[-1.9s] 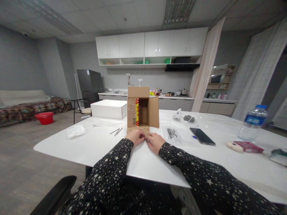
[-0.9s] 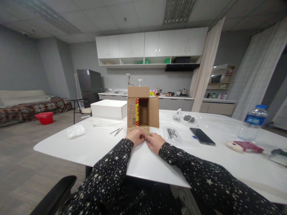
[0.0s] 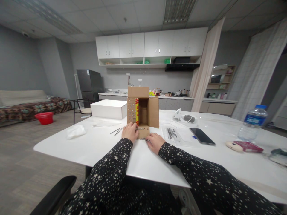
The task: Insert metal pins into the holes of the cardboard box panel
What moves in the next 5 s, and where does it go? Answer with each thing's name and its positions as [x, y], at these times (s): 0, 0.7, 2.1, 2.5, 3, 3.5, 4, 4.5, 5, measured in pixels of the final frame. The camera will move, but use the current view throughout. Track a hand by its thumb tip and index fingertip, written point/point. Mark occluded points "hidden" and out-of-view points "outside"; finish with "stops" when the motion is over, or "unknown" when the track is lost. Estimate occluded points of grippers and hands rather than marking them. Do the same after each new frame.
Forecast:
left hand: [137, 130]/[137, 128] [136, 130]/[137, 128] [137, 127]/[137, 127] [138, 126]/[139, 126] [142, 134]/[143, 133] [142, 136]/[143, 137] [142, 137]/[143, 138] [138, 131]/[139, 129] [137, 130]/[137, 129]

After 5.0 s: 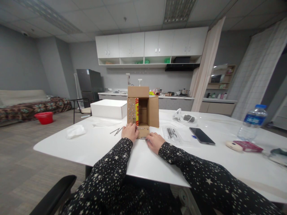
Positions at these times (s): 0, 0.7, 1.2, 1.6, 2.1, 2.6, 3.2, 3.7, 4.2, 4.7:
left hand: [137, 130]/[137, 129] [137, 129]/[137, 129] [138, 127]/[137, 126] [141, 130]/[141, 129] [142, 133]/[143, 132] [142, 135]/[143, 135] [143, 136]/[144, 137] [141, 133]/[142, 133] [137, 130]/[138, 128] [138, 130]/[138, 129]

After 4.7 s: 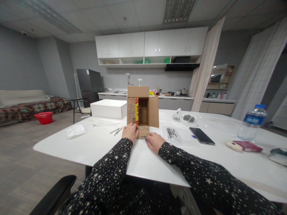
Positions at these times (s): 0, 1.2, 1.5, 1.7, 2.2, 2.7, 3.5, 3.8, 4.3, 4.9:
left hand: [138, 130]/[138, 129] [138, 127]/[138, 126] [138, 126]/[138, 126] [138, 126]/[138, 125] [141, 131]/[142, 130] [142, 134]/[144, 134] [143, 136]/[144, 136] [142, 136]/[143, 136] [140, 131]/[142, 129] [141, 132]/[141, 129]

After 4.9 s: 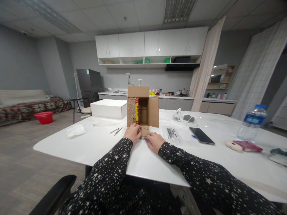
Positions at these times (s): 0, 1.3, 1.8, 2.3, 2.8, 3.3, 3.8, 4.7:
thin metal pin: hidden hidden hidden hidden [140, 127] [143, 130] [145, 133] [146, 136]
left hand: [141, 132]/[141, 129] [138, 130]/[138, 128] [139, 128]/[139, 127] [139, 127]/[139, 127] [139, 127]/[140, 126] [141, 130]/[142, 129] [141, 132]/[142, 132] [142, 136]/[143, 137]

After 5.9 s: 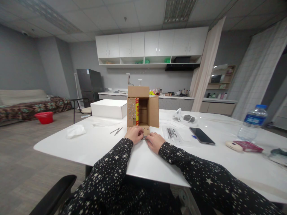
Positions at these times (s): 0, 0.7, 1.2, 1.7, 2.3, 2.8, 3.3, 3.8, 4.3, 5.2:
thin metal pin: hidden hidden hidden hidden hidden hidden [141, 127] [145, 131] [147, 134] [146, 135]
left hand: [142, 134]/[143, 134] [140, 131]/[140, 129] [140, 131]/[140, 129] [139, 129]/[139, 129] [140, 127]/[140, 127] [139, 128]/[139, 127] [140, 126]/[140, 126] [142, 131]/[143, 130] [142, 134]/[144, 133] [143, 136]/[144, 136]

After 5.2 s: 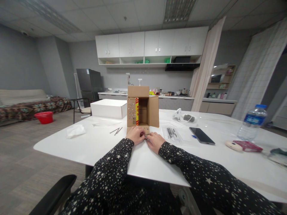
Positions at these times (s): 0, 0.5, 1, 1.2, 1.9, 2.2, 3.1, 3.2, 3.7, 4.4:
left hand: [143, 136]/[144, 136] [143, 135]/[144, 135] [143, 134]/[144, 134] [142, 132]/[144, 128] [142, 132]/[143, 129] [142, 132]/[143, 128] [144, 129]/[144, 128] [144, 129]/[144, 127] [144, 128]/[144, 128] [142, 125]/[143, 125]

